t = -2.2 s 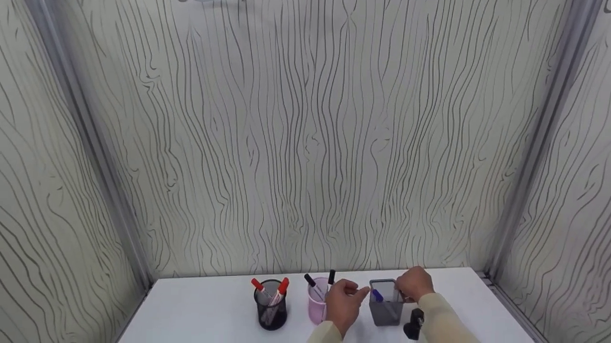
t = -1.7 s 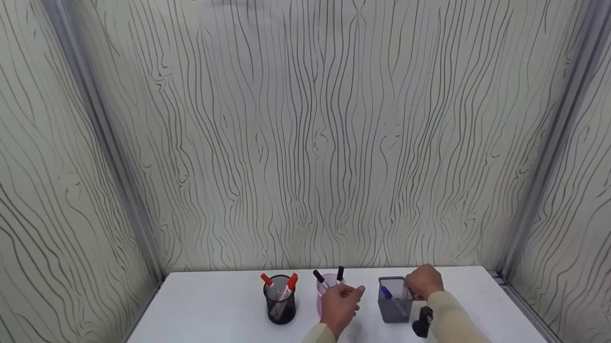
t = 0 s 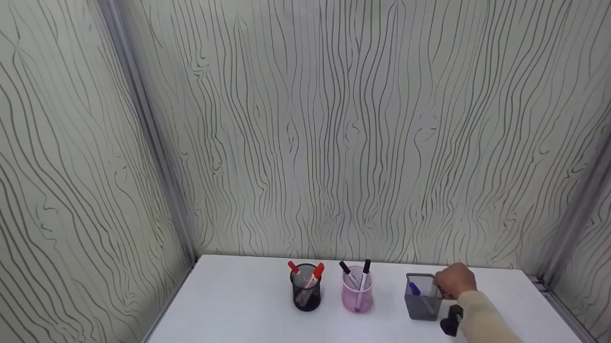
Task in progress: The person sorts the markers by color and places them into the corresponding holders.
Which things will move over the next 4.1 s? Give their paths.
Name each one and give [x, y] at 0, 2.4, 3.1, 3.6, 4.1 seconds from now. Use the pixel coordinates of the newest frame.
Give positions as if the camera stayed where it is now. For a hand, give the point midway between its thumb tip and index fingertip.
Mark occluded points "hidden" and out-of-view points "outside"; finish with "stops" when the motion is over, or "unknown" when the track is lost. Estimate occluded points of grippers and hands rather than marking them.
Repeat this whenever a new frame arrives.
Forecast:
blue-capped marker: hidden [397, 335] [407, 283] [420, 290] [414, 287]

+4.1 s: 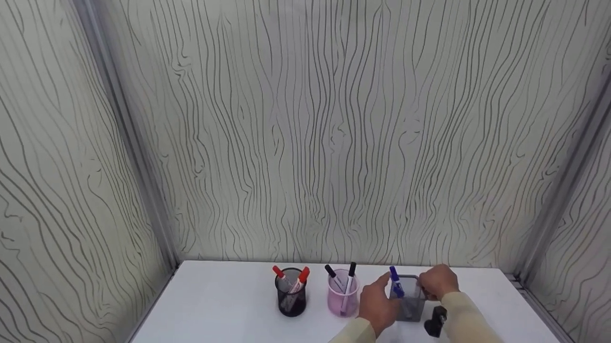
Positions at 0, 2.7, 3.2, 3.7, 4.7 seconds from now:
blue-capped marker: hidden hidden hidden [386, 332] [399, 285]

